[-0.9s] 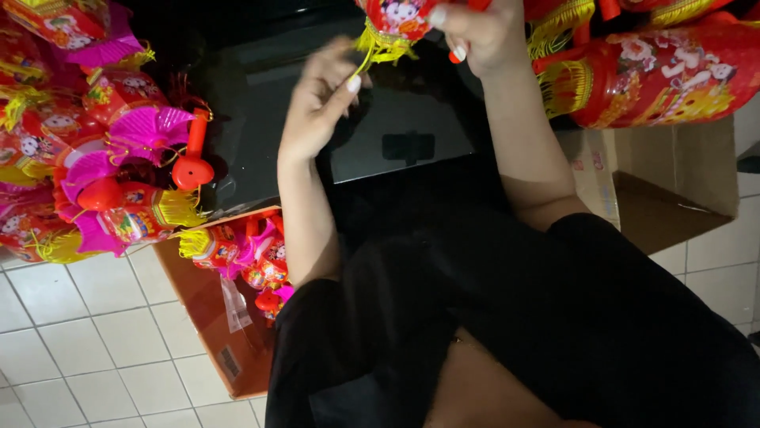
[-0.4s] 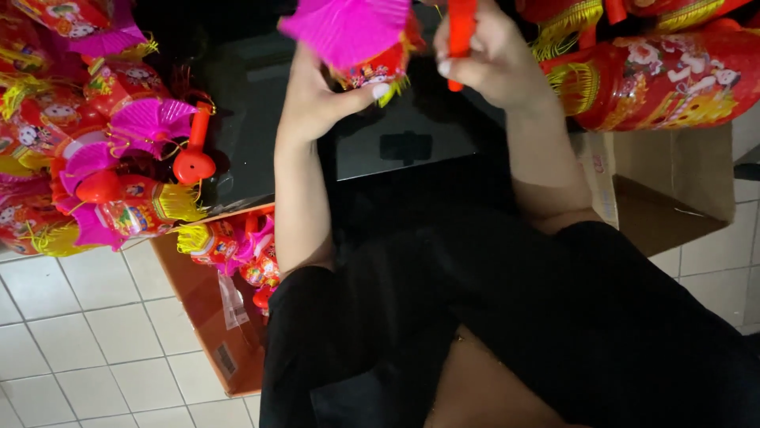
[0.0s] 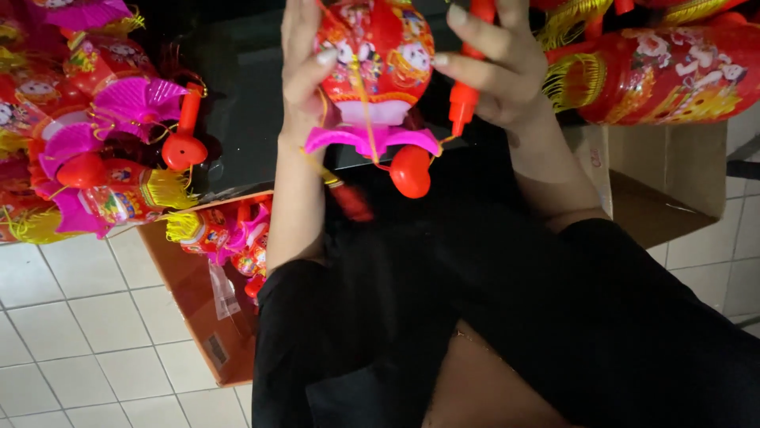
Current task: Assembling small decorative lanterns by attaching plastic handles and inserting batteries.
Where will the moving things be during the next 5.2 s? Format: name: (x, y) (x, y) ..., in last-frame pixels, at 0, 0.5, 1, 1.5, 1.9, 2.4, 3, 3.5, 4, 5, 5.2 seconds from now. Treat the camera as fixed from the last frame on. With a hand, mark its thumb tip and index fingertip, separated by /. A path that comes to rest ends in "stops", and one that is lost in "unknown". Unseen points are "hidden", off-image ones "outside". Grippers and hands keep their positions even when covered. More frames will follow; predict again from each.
small red lantern with pink roof and yellow tassel: (370, 65) (316, 49) (274, 27) stops
red plastic handle tube: (471, 62) (441, 17) (436, 20) (438, 20) (424, 24) (422, 18) outside outside outside outside outside
left hand: (356, 76)/(325, 33) (336, 68)/(292, 50) (431, 48)/(422, 56) (417, 4)/outside outside outside outside outside stops
right hand: (465, 84)/(444, 58) outside (431, 14)/(423, 2) (428, 15)/(433, 11) (424, 13)/(417, 15) (425, 11)/(413, 25) (421, 12)/(410, 8) (426, 12)/(430, 41) outside/(445, 37) outside outside

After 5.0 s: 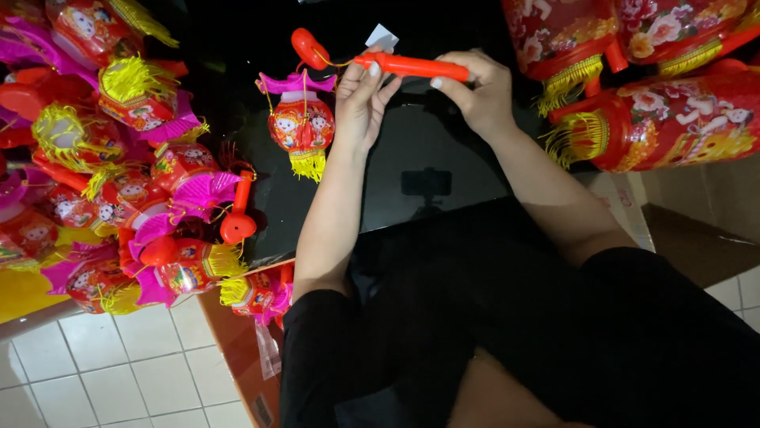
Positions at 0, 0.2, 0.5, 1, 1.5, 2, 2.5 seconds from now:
red plastic handle tube: (418, 67) (418, 69) (417, 72) (416, 75) (416, 73) (386, 108) (366, 124)
left hand: (377, 69)/(378, 47) (378, 72)/(380, 49) (378, 71)/(381, 48) (377, 72)/(383, 51) (378, 70)/(384, 51) (352, 58)/(375, 51) (349, 58)/(376, 48)
right hand: (435, 78)/(436, 62) (445, 72)/(437, 58) (435, 81)/(439, 70) (433, 86)/(433, 76) (436, 79)/(436, 78) (390, 123)/(383, 125) (362, 124)/(363, 121)

